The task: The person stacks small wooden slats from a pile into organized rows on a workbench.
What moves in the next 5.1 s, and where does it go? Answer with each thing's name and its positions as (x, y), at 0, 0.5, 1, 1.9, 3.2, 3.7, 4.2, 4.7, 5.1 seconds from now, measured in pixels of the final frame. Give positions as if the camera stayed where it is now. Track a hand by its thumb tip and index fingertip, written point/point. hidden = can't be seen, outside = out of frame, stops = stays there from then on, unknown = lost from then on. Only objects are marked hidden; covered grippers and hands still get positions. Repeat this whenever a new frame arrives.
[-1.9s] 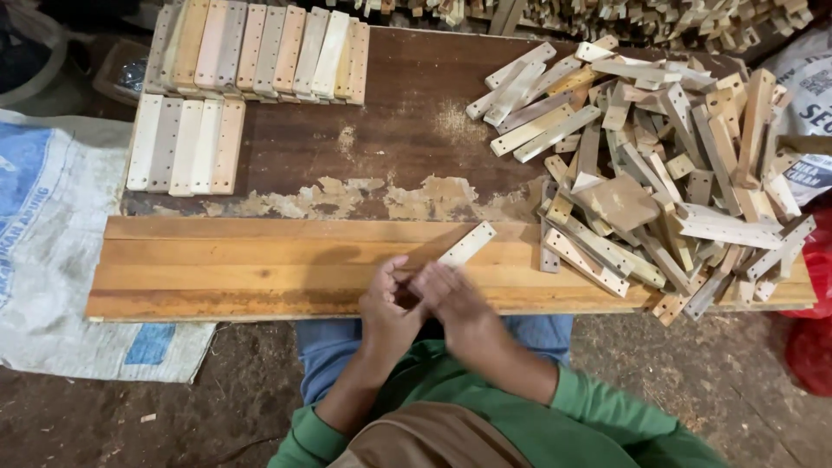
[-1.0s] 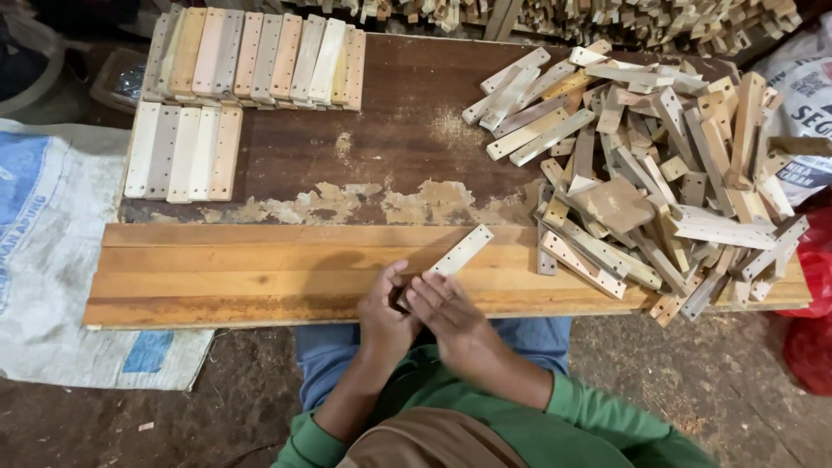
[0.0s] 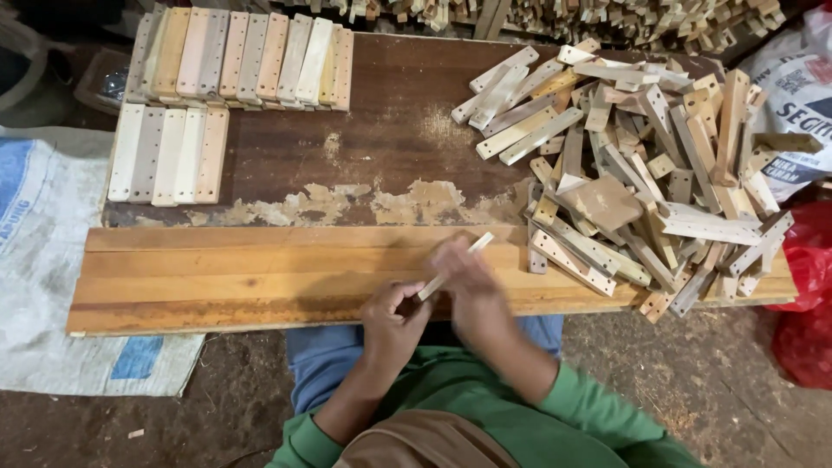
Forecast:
pale cream wooden slat with holes: (452, 268) (456, 262) (344, 204) (228, 150) (240, 154) stops
yellowish wooden slat with holes: (516, 133) (516, 133) (516, 133) (516, 133) (457, 245) (434, 256) (446, 247) (443, 249) (441, 253)
small brown sanding pad: (462, 220) (458, 211) (454, 201) (257, 200) (494, 234) (448, 233) hidden hidden hidden
left hand: (431, 297)/(423, 286) (422, 292)/(418, 295) (329, 241)/(323, 241) (239, 189)/(209, 191) (440, 279)/(422, 258) (423, 288)/(388, 257) stops
right hand: (465, 284)/(443, 253) (443, 317)/(411, 288) (450, 212)/(445, 172) (281, 196)/(238, 177) (495, 253)/(494, 229) (466, 264)/(444, 233) (444, 287)/(418, 262) (443, 286)/(420, 265) (451, 290)/(426, 270)

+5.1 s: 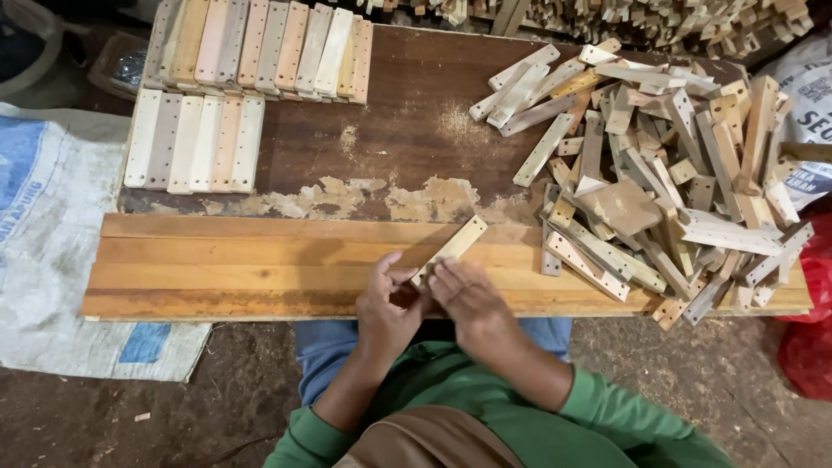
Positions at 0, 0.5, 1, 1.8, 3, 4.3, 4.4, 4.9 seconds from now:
left hand: (426, 288)/(397, 252) (429, 292)/(398, 255) (430, 292)/(397, 253) (428, 291)/(397, 253) (424, 293)/(397, 253) (429, 287)/(422, 280) stops
right hand: (457, 290)/(432, 268) (478, 261)/(456, 238) (486, 245)/(464, 214) (475, 257)/(459, 251) (444, 291)/(418, 272) (477, 253)/(451, 230) (485, 244)/(463, 217) (485, 252)/(467, 214)

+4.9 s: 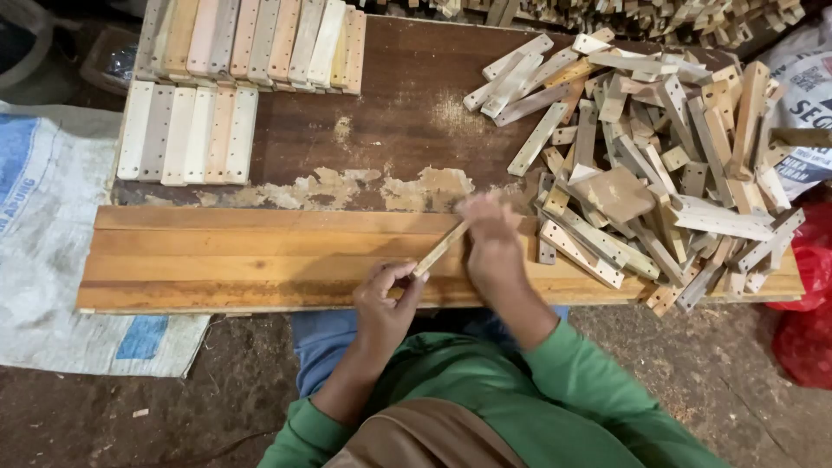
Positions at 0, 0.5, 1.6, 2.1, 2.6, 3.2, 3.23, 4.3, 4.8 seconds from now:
small brown sanding pad: (469, 209) (443, 235) (421, 272) hidden hidden hidden hidden (466, 211) (466, 212)
left hand: (419, 274)/(414, 265) (423, 279)/(416, 269) (422, 280)/(390, 253) (425, 284)/(392, 254) (426, 284)/(391, 255) (423, 280)/(391, 253) (422, 280)/(391, 253) (426, 286)/(393, 252) (421, 277)/(399, 257)
right hand: (479, 243)/(461, 206) (461, 256)/(446, 238) (452, 289)/(421, 261) (457, 271)/(434, 247) (482, 252)/(461, 221) (462, 278)/(442, 257) (457, 284)/(434, 263) (477, 231)/(456, 214) (481, 231)/(462, 207)

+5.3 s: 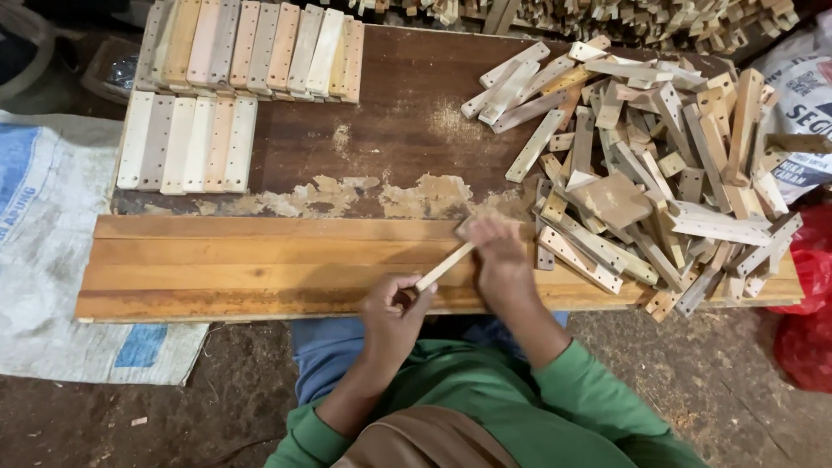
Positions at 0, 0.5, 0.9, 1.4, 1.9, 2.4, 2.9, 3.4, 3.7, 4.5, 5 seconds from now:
yellowish wooden slat with holes: (450, 261) (453, 258) (446, 256) (447, 254) (418, 230) (280, 161) (254, 142) (270, 141) stops
grey-white wooden slat with holes: (534, 146) (534, 146) (534, 146) (534, 146) (534, 146) (534, 146) (534, 146) (534, 146) (534, 146) (453, 239) (453, 247)
small brown sanding pad: (471, 229) (481, 216) (474, 221) (447, 238) (491, 192) (298, 152) (256, 146) (449, 232) (525, 237) (501, 225) (479, 214)
left hand: (433, 287)/(420, 279) (432, 286)/(420, 280) (429, 284)/(415, 278) (424, 281)/(415, 278) (385, 262)/(379, 260) (272, 202)/(261, 206) (261, 191)/(242, 182) (281, 173)/(261, 164) (508, 211)/(501, 175) (441, 279)/(421, 253) (438, 276)/(425, 252)
right hand: (472, 243)/(457, 226) (492, 239)/(473, 213) (481, 244)/(467, 218) (466, 263)/(448, 242) (492, 212)/(484, 178) (307, 166)/(297, 146) (273, 157)/(259, 141) (453, 245)/(442, 229) (526, 248)/(529, 224) (511, 243)/(499, 223) (490, 233)/(474, 213)

